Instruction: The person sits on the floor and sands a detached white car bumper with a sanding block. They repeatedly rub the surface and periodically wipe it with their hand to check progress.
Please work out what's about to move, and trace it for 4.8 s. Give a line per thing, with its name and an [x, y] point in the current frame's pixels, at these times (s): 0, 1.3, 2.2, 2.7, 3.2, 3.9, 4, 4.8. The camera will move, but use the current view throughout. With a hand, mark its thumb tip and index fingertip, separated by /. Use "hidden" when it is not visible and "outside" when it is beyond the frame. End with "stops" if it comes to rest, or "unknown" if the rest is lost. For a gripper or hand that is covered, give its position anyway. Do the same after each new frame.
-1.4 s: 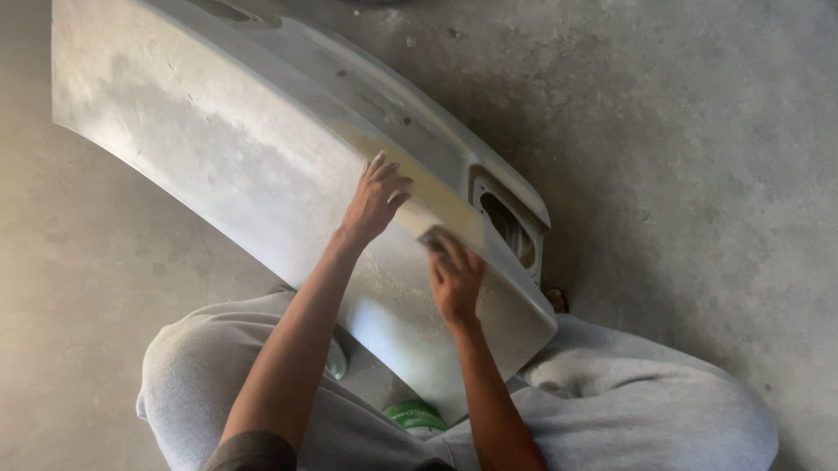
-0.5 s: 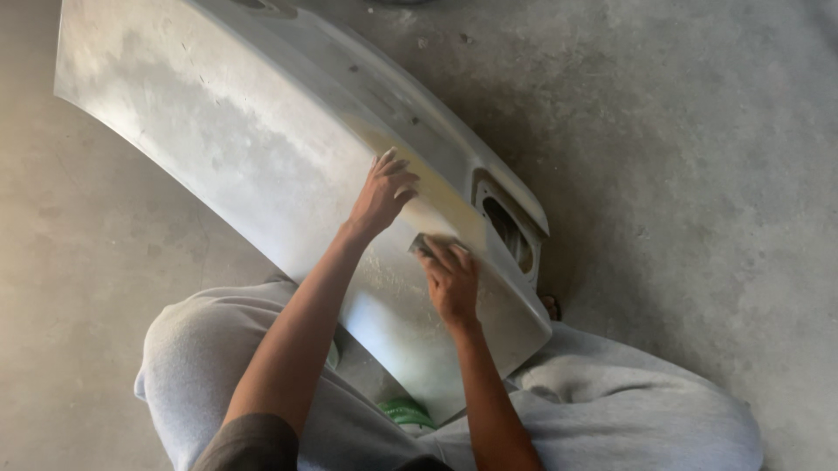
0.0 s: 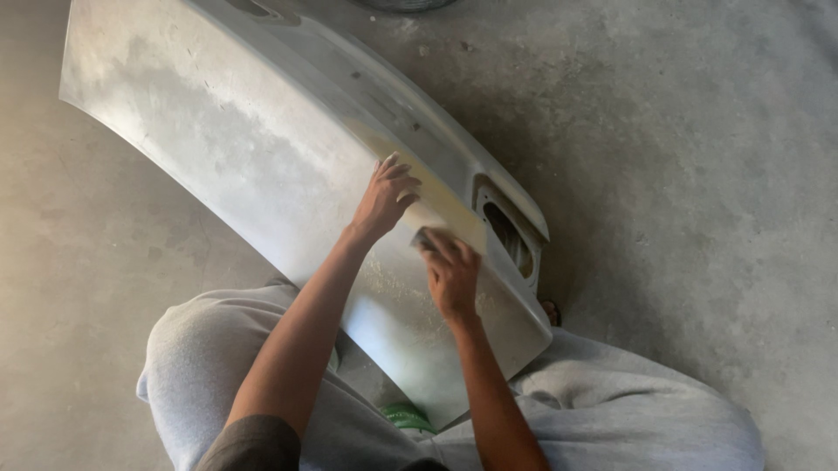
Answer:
small dark gray sanding block: [426, 241] [427, 251] [435, 254] [450, 253] [446, 257] [425, 255] [447, 247] [419, 240]
right hand: [430, 255]/[424, 248] [436, 262]/[435, 254] [438, 269]/[436, 262] [436, 272]/[435, 263] [438, 274]/[435, 265] [431, 266]/[433, 257] [429, 267]/[430, 258] [421, 253]/[423, 246]

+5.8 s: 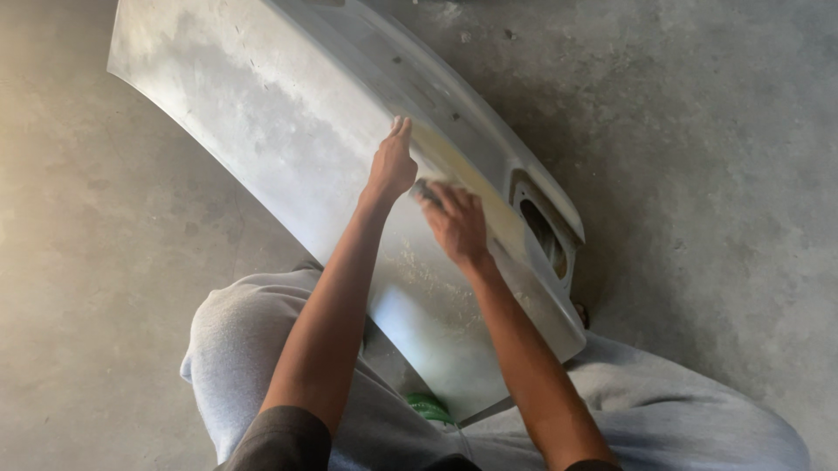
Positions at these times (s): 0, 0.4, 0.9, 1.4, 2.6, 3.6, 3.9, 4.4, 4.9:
small dark gray sanding block: [423, 192] [428, 177] [422, 181] [433, 193] [467, 244] [478, 242] [456, 218] [425, 191] [438, 203]
right hand: [427, 207]/[424, 193] [416, 195]/[419, 191] [414, 190]/[415, 180] [425, 214]/[424, 201] [470, 259]/[470, 250] [465, 259]/[464, 249] [451, 236]/[450, 228] [424, 203]/[421, 190] [444, 218]/[439, 208]

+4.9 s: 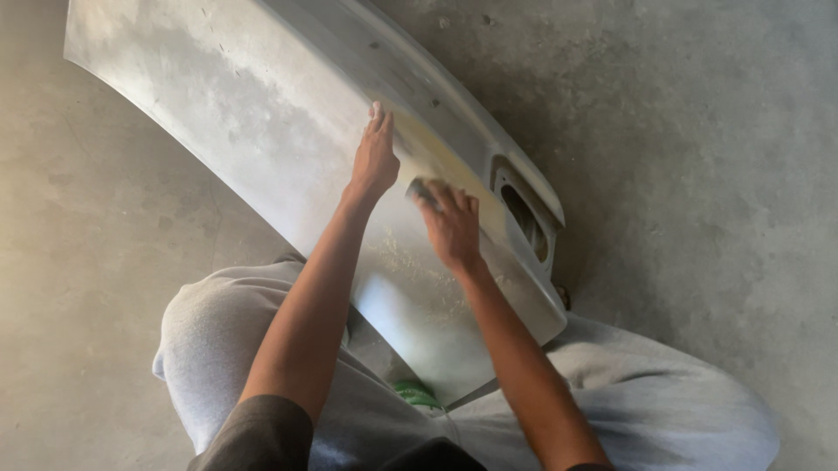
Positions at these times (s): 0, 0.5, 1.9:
small dark gray sanding block: [419, 191] [450, 225] [444, 198]
right hand: [425, 206]/[420, 197] [452, 239]/[448, 226] [439, 222]/[435, 209]

